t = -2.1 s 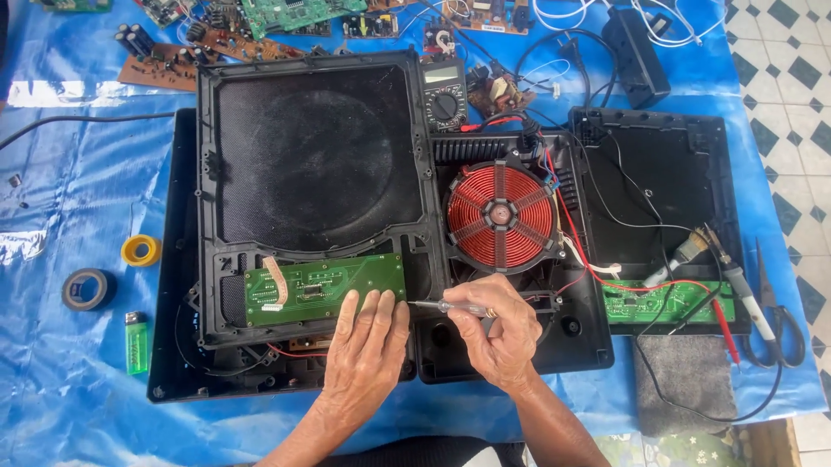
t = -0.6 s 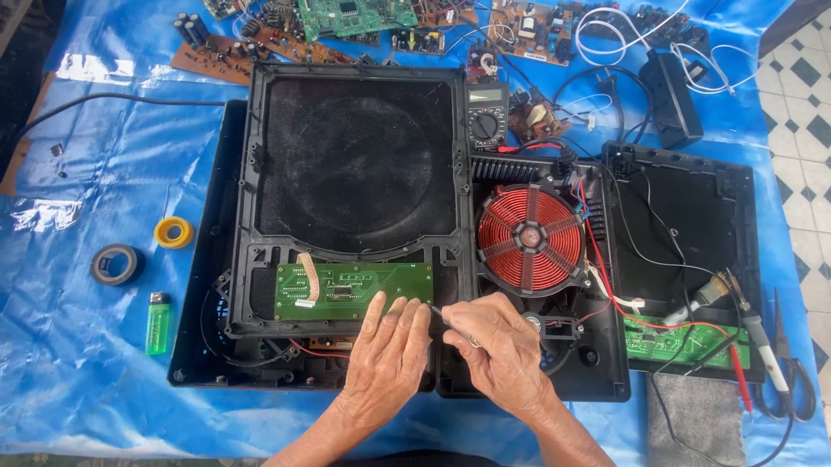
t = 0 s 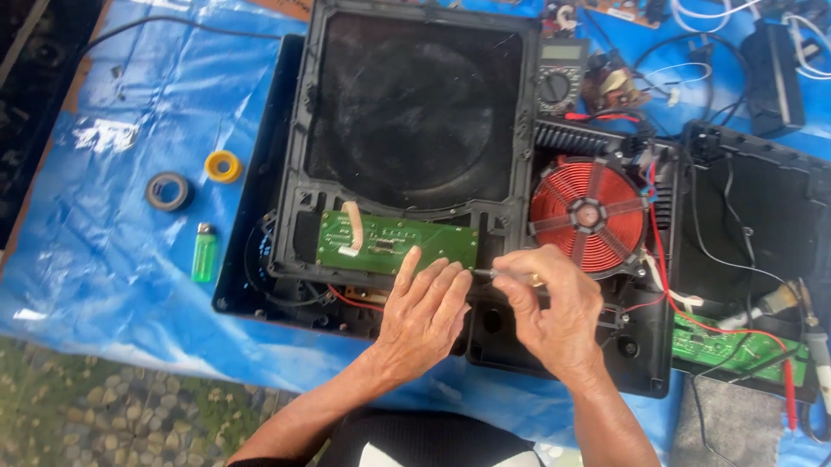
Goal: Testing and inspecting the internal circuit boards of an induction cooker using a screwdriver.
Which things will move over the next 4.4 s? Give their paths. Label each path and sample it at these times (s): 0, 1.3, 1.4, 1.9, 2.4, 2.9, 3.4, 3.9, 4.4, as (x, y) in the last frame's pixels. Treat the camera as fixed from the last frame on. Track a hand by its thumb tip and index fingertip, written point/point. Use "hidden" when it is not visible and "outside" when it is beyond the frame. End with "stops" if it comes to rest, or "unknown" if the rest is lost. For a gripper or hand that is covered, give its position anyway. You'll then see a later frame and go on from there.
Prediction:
clear-handled tester screwdriver: (506, 275) (504, 275) (504, 276) (503, 277) (511, 291) (503, 297) (498, 285) (518, 296) (541, 310)
left hand: (468, 302)/(469, 273) (441, 309)/(437, 279) (442, 308)/(436, 282) (442, 314)/(438, 282) (441, 314)/(438, 281) (439, 314)/(438, 282) (437, 311)/(437, 281) (438, 313)/(438, 283) (449, 346)/(459, 325)
right hand: (492, 276)/(504, 263) (490, 273)/(511, 258) (489, 274)/(509, 260) (486, 278)/(505, 263) (497, 291)/(519, 280) (488, 298)/(510, 289) (481, 284)/(497, 269) (506, 295)/(531, 284) (554, 314)/(577, 312)

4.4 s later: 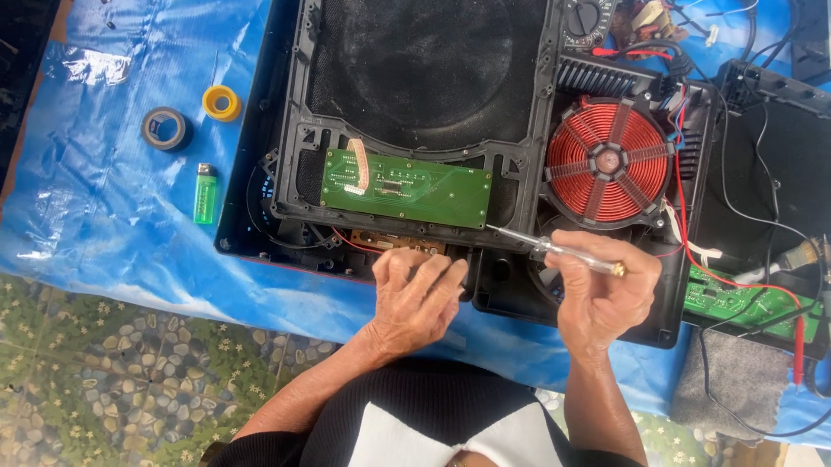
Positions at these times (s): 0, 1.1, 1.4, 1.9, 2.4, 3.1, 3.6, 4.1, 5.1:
clear-handled tester screwdriver: (556, 249) (532, 265) (529, 266) (513, 268) (514, 268) (519, 268) (518, 268) (519, 263) (529, 251)
left hand: (456, 288)/(468, 268) (484, 301)/(476, 235) (483, 293)/(478, 236) (483, 296)/(480, 233) (484, 298)/(480, 233) (486, 310)/(479, 238) (485, 312)/(480, 241) (482, 312)/(481, 242) (484, 310)/(477, 236)
right hand: (569, 253)/(594, 251) (552, 287)/(565, 292) (544, 289)/(555, 292) (519, 287)/(520, 262) (528, 287)/(522, 264) (532, 283)/(525, 263) (531, 283)/(521, 263) (533, 279)/(515, 251) (550, 274)/(526, 246)

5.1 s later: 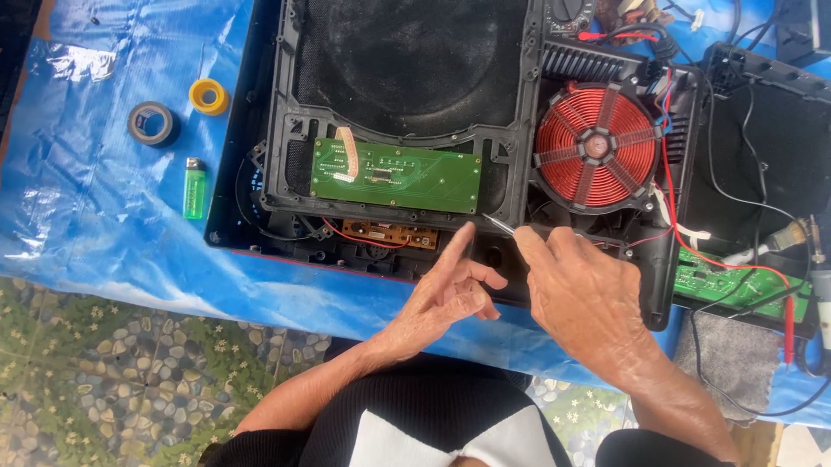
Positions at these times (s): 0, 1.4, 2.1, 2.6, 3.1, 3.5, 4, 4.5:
left hand: (479, 298)/(471, 225) (481, 282)/(468, 217) (479, 279)/(470, 215) (481, 280)/(471, 215) (482, 281)/(472, 214) (481, 283)/(471, 216) stops
right hand: (544, 261)/(520, 234) (513, 257)/(516, 237) (516, 256)/(517, 244) (522, 250)/(523, 244) (520, 249)/(521, 240) (518, 247)/(521, 239) (515, 247)/(528, 241) (525, 243)/(525, 238)

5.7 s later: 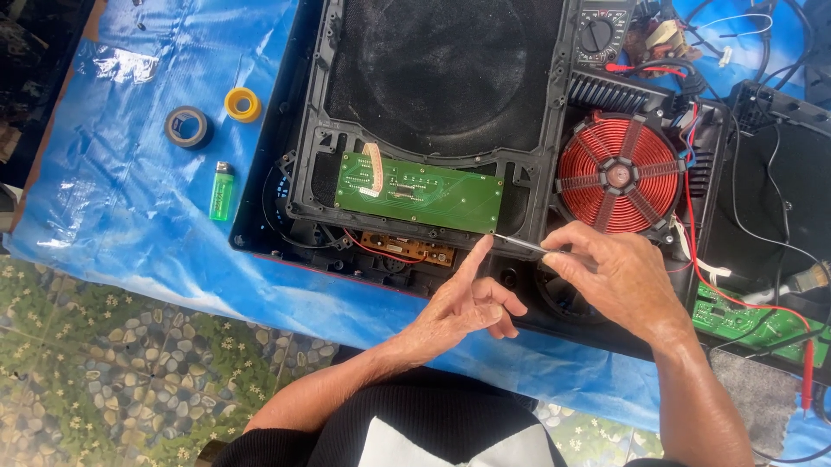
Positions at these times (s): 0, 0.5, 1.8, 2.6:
left hand: (496, 311)/(488, 232) (500, 311)/(493, 237) (499, 311)/(496, 239) (496, 316)/(496, 249)
right hand: (551, 258)/(548, 253) (539, 244)/(530, 240) (548, 255)/(539, 244) (549, 258)/(540, 250)

